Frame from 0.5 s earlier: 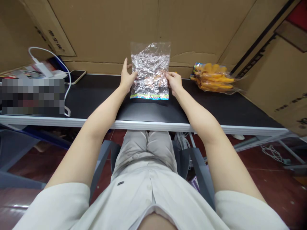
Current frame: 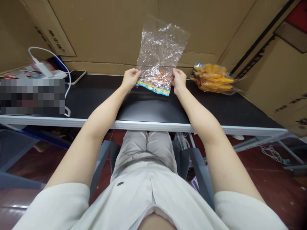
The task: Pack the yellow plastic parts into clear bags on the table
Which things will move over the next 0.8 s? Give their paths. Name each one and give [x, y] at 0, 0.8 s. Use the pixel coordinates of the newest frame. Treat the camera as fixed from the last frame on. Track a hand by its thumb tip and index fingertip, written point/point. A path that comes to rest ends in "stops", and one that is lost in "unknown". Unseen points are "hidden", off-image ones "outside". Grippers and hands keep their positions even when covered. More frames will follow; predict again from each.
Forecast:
clear plastic bag with colorful header: [160, 57] [154, 58]
right hand: [166, 62]/[165, 72] [154, 80]/[159, 80]

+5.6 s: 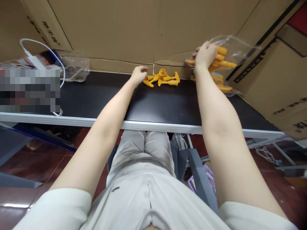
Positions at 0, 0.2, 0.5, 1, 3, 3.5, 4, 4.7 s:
clear plastic bag with colorful header: hidden [202, 48] [149, 53] [154, 71] [150, 67] [149, 64] [147, 64] [149, 62]
left hand: [146, 76]/[150, 69] [148, 77]/[150, 70] [148, 71]/[141, 61] [146, 77]/[144, 66] [141, 68]/[139, 68] [143, 59]/[142, 58] [145, 63]/[142, 65] [144, 59]/[144, 63]

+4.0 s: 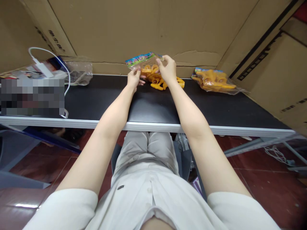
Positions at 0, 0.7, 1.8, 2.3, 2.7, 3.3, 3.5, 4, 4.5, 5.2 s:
clear plastic bag with colorful header: [148, 65] [150, 63] [153, 51] [165, 38] [163, 48] [160, 55] [160, 60] [157, 59] [154, 68] [157, 67]
left hand: [146, 65]/[143, 67] [145, 61]/[145, 64] [148, 58]/[144, 52] [161, 85]/[159, 81] [156, 91]/[159, 86] [161, 93]/[163, 90] [160, 89]/[161, 87] [136, 54]/[144, 69] [147, 64]/[144, 73] [144, 59]/[138, 73]
right hand: [153, 53]/[154, 62] [157, 61]/[153, 54] [166, 53]/[160, 43] [179, 46]/[172, 31] [180, 51]/[171, 37] [171, 42]/[167, 42] [165, 48]/[164, 48] [166, 52]/[169, 57] [163, 60]/[168, 62] [167, 56]/[169, 61]

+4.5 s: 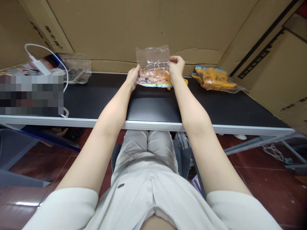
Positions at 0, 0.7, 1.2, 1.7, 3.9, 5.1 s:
clear plastic bag with colorful header: [154, 66] [157, 64] [156, 68] [156, 68] [152, 56] [161, 37]
left hand: [146, 61]/[143, 71] [143, 57]/[138, 71] [144, 59]/[135, 72] [145, 55]/[135, 68] [142, 60]/[137, 56] [151, 74]/[158, 59]
right hand: [163, 58]/[168, 60] [167, 53]/[169, 59] [169, 62]/[171, 64] [171, 59]/[172, 61] unknown

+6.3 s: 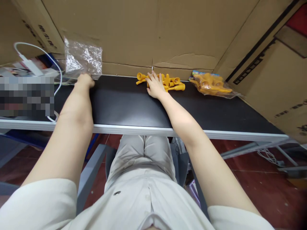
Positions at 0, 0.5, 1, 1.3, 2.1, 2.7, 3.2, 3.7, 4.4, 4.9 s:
clear plastic bag with colorful header: [83, 59] [78, 63] [71, 68] [72, 68] [71, 71] stops
clear plastic bag with colorful header: [212, 84] [212, 84] [212, 84] [212, 84] [212, 84] [212, 84] [216, 83] [208, 67] [168, 67] [159, 74]

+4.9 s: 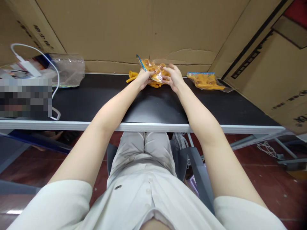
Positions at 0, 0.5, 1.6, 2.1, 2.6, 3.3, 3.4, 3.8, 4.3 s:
clear plastic bag with colorful header: [155, 70] [153, 68] [153, 62] [152, 55] [148, 34] [131, 55] [135, 58] [158, 55] [156, 59]
left hand: [156, 73]/[156, 65] [160, 63]/[155, 62] [148, 52]/[147, 59] unknown
right hand: [164, 61]/[167, 63] [152, 80]/[152, 71] [160, 69]/[157, 57] [159, 70]/[160, 44] [160, 70]/[161, 71] [151, 75]/[154, 83] [151, 67]/[153, 81] [172, 50]/[163, 63] [172, 58]/[167, 65]

